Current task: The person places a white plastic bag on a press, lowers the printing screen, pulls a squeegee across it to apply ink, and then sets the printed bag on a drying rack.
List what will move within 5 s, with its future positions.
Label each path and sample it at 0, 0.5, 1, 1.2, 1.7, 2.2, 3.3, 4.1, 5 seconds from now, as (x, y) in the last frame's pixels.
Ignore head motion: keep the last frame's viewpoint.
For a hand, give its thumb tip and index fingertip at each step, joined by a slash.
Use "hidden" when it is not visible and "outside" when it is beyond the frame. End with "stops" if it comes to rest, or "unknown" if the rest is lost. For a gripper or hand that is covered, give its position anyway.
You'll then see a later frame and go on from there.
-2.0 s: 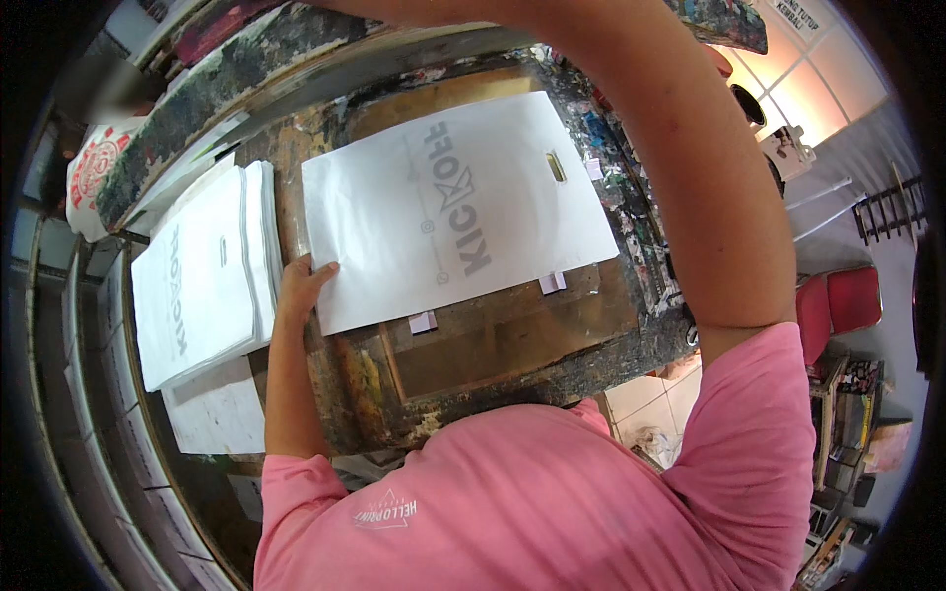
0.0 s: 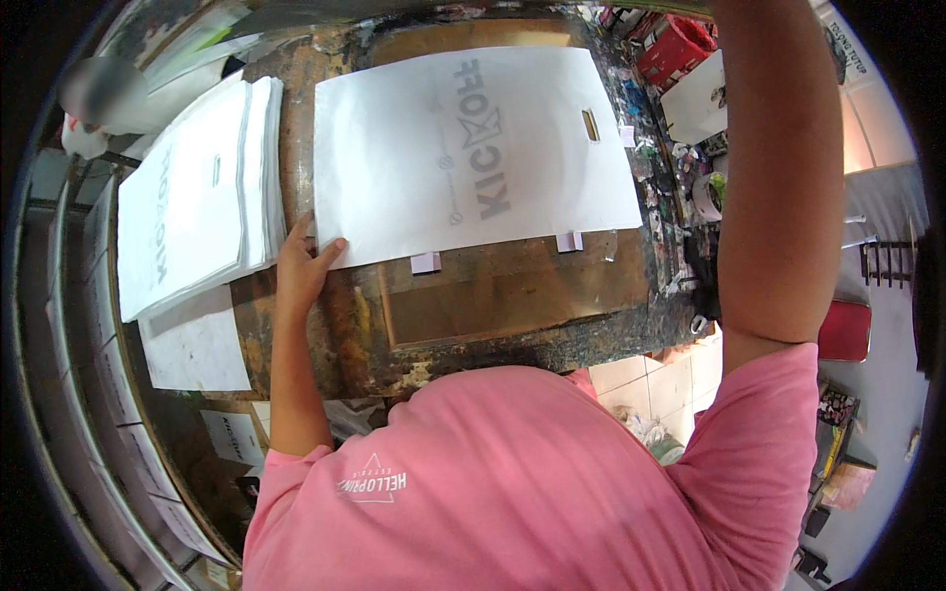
ink-stained printing screen frame: hidden (463, 138) (469, 149) (471, 140) (469, 149) (454, 99) outside outside (476, 144)
wooden squeegee: hidden (477, 242) (473, 138) (457, 54) (473, 110) (484, 111) hidden outside (503, 267)
white KICKOFF plastic bag: (473, 151) (398, 162) (324, 179) (324, 179) (324, 179) (324, 179) (390, 159) (115, 176) (115, 176)
white KICKOFF plastic bag: hidden hidden hidden hidden hidden hidden (605, 38) (485, 151) (346, 167)
left hand: (336, 243)/(304, 218) (258, 333)/(357, 287) (325, 342)/(393, 327) (329, 350)/(385, 325) (319, 353)/(375, 319) (214, 345)/(282, 249) (228, 235)/(206, 212) (570, 296)/(555, 200) (288, 328)/(366, 300)

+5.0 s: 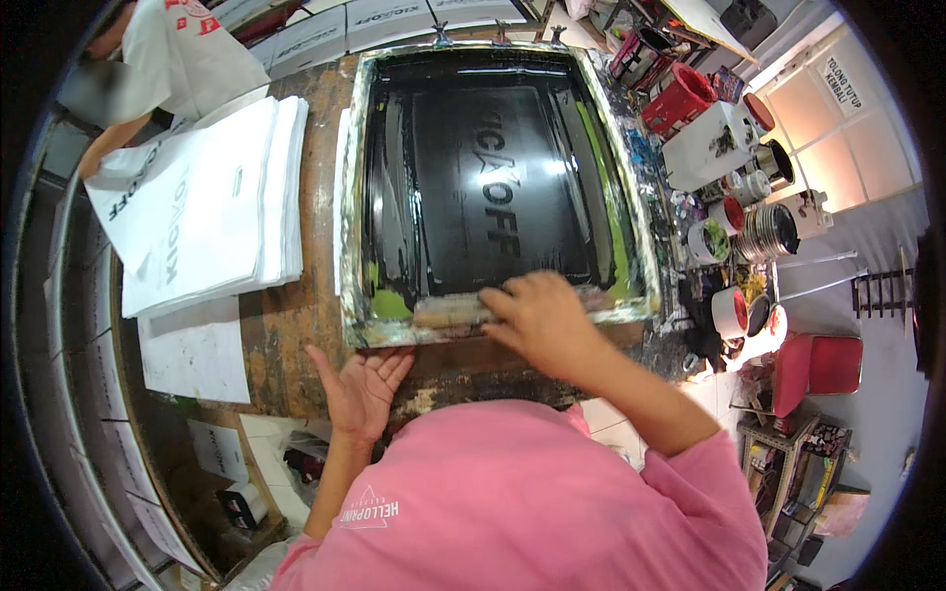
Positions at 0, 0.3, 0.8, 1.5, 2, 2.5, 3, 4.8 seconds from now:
ink-stained printing screen frame: (491, 189) (482, 191) (483, 189) (496, 177) (388, 73) outside (352, 33) (274, 92)
wooden squeegee: (510, 306) (493, 233) (478, 76) (511, 246) (503, 158) (489, 47) outside hidden
white KICKOFF plastic bag: (366, 200) (339, 202) (339, 202) (419, 195) (479, 193) (481, 173) (292, 260) (188, 135)
left hand: (299, 348)/(374, 329) (321, 371)/(383, 355) (311, 388)/(369, 356) (248, 374)/(324, 318) (433, 316)/(377, 271) (374, 230)/(347, 210) (158, 284)/(145, 258) (392, 304)/(406, 281)
right hand: (490, 324)/(493, 294) (477, 255)/(474, 220) (449, 86)/(462, 75) (490, 265)/(518, 228) outside outside outside outside

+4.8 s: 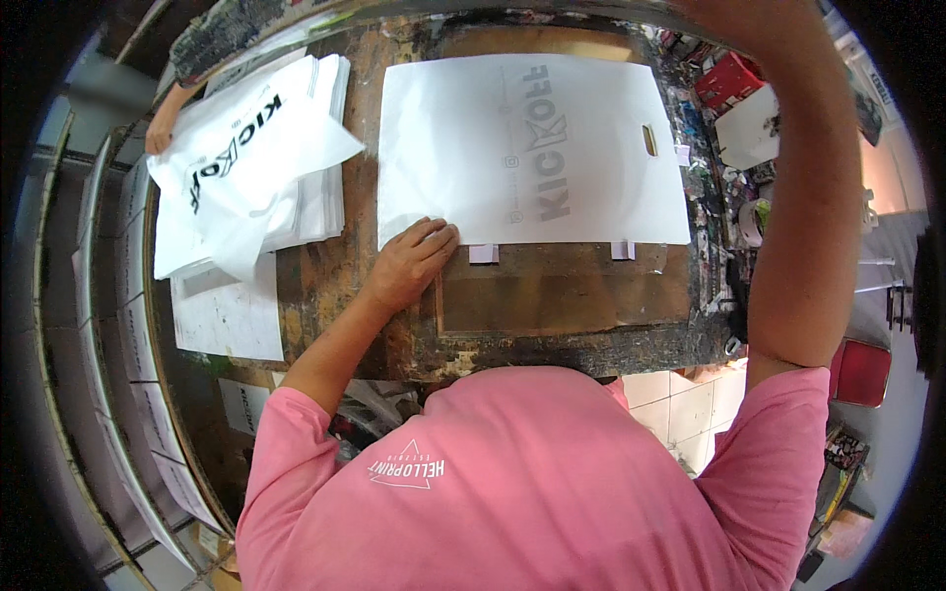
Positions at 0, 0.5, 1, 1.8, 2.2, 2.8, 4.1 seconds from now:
ink-stained printing screen frame: (325, 18) hidden hidden (537, 142) (528, 150) (548, 156) outside
wooden squeegee: hidden hidden hidden (532, 69) (529, 73) (559, 247) outside
white KICKOFF plastic bag: (532, 151) (526, 149) (531, 150) (386, 156) (386, 156) (386, 156) (526, 127)
left hand: (438, 259)/(454, 236) (441, 256)/(455, 234) (486, 303)/(476, 231) (360, 295)/(436, 290) (361, 307)/(431, 297) (361, 294)/(429, 284) (388, 171)/(363, 141)

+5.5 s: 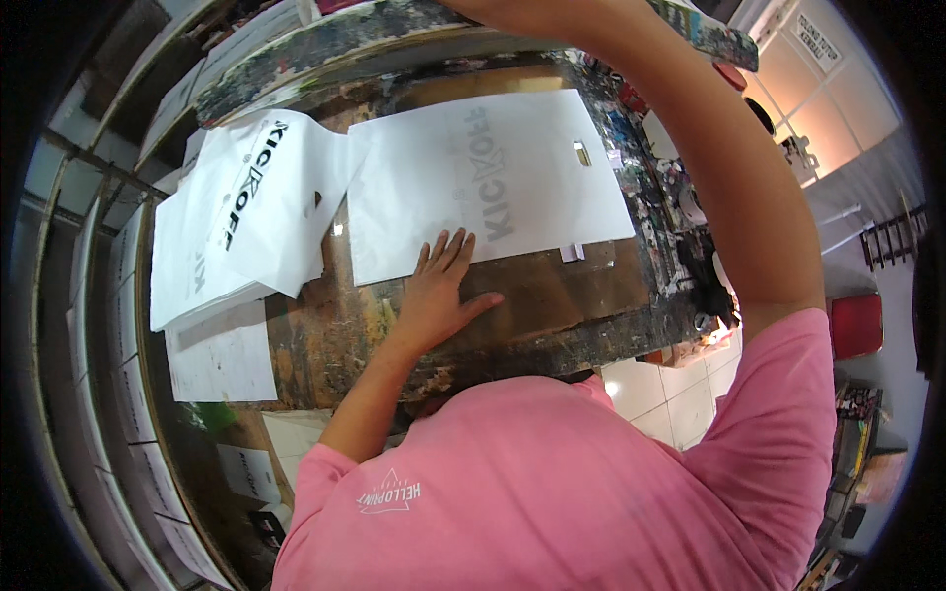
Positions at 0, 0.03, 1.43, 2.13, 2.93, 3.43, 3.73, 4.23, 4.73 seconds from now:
ink-stained printing screen frame: (384, 33) (377, 39) (489, 177) (503, 165) (407, 26) (384, 13) (365, 40) (380, 31) (380, 25)
wooden squeegee: hidden hidden (487, 130) (533, 255) hidden hidden outside outside outside
white KICKOFF plastic bag: (485, 180) (482, 182) (363, 200) (421, 189) (492, 180) (482, 171) (481, 174) (482, 173) (457, 153)
left hand: (499, 300)/(467, 234) (501, 299)/(463, 232) (346, 344)/(421, 330) (326, 346)/(397, 308) (450, 279)/(394, 241) (409, 236)/(372, 217) (373, 240)/(355, 229) (382, 221)/(369, 198) (310, 182)/(294, 169)
right hand: outside outside (469, 146)/(475, 129) (510, 273)/(517, 244) outside outside outside outside outside

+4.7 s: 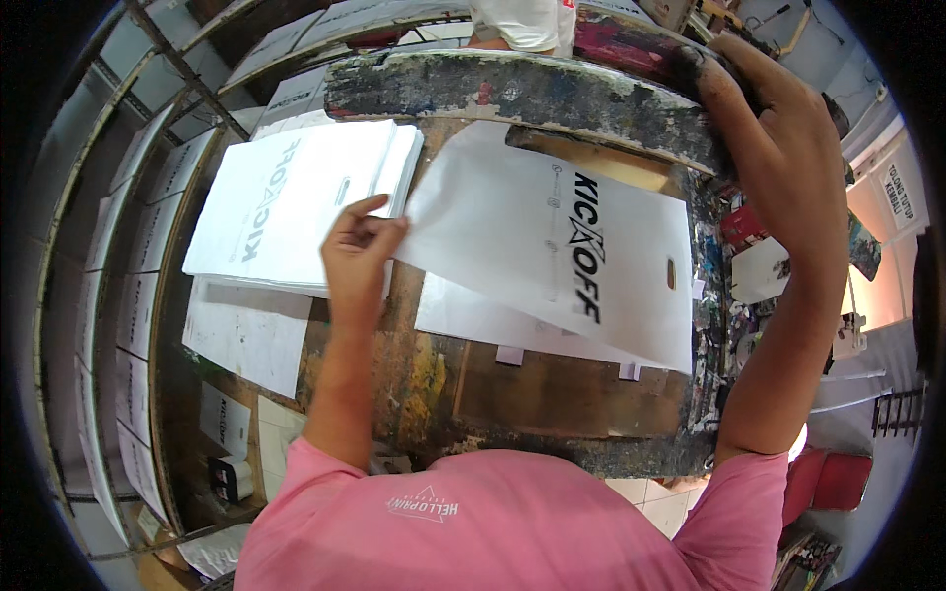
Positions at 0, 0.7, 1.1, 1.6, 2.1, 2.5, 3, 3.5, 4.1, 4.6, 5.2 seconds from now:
ink-stained printing screen frame: (554, 100) (554, 104) (569, 265) (582, 262) (571, 269) (578, 274) (603, 275) (601, 146) (602, 111) (594, 168) (605, 257)
wooden squeegee: (665, 59) (643, 226) (623, 296) (592, 166) (586, 261) (581, 361) (632, 332) (647, 245) (647, 62) (671, 129) (625, 335)
white KICKOFF plastic bag: (554, 239) (369, 198) (427, 104) (427, 104) (427, 104) (427, 104) hidden hidden hidden hidden hidden
white KICKOFF plastic bag: (495, 322) (495, 322) (495, 322) (495, 322) (495, 322) (495, 322) (539, 290) (570, 268) (528, 251) (347, 212) (332, 202)
left hand: (400, 221)/(385, 197) (285, 148)/(272, 138) (313, 339)/(427, 319) (394, 364)/(445, 371) (389, 366)/(440, 374) (391, 360)/(444, 362) (348, 369)/(425, 334) (503, 362)/(460, 309) (385, 259)/(369, 227) (235, 208)/(234, 183) (375, 381)/(417, 351)
right hand: (708, 73)/(716, 48) (703, 73)/(722, 56) (641, 321)/(639, 271) (580, 170)/(574, 152) (565, 271)/(573, 249) (560, 375)/(574, 355) (592, 340)/(626, 321) (690, 77)/(733, 152) (690, 91)/(723, 97) (671, 125)/(713, 143) (590, 345)/(617, 292)

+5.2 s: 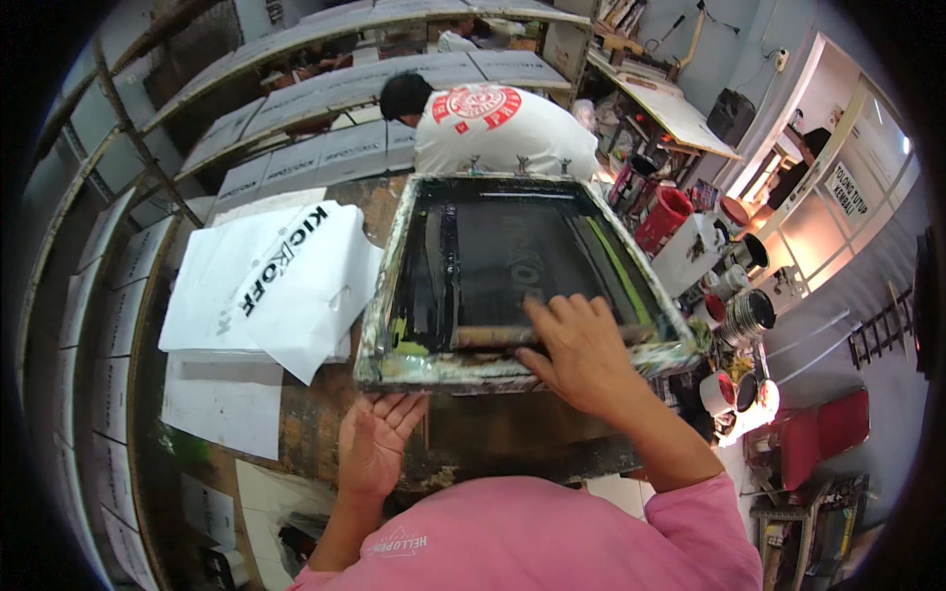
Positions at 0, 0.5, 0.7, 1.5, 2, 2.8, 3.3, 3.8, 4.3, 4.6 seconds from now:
ink-stained printing screen frame: (517, 278) (509, 303) (504, 302) (523, 299) (571, 255) (467, 145) (471, 172) (527, 293) (519, 304) (500, 294)
wooden squeegee: (550, 337) (525, 373) (515, 308) (528, 339) (582, 248) (511, 101) (514, 126) (556, 378) (529, 330) (506, 219)
white KICKOFF plastic bag: (390, 303) (390, 303) (390, 303) (461, 328) (507, 344) (494, 289) (317, 309) (320, 251) stops
left hand: (350, 407)/(382, 384) (371, 424)/(407, 436) (365, 432)/(407, 444) (348, 434)/(403, 420) (429, 371)/(422, 330) (403, 331)/(383, 300) (192, 316)/(183, 283) (357, 392)/(422, 385) (385, 421)/(427, 422) (366, 434)/(414, 423)
right hand: (523, 351)/(535, 304) (508, 395)/(506, 366) (502, 326)/(500, 301) (500, 349)/(514, 328) (521, 260)/(554, 246) (527, 93)/(557, 115) (523, 120)/(548, 102) (533, 392)/(535, 366) (508, 345)/(511, 322) (482, 228)/(489, 219)

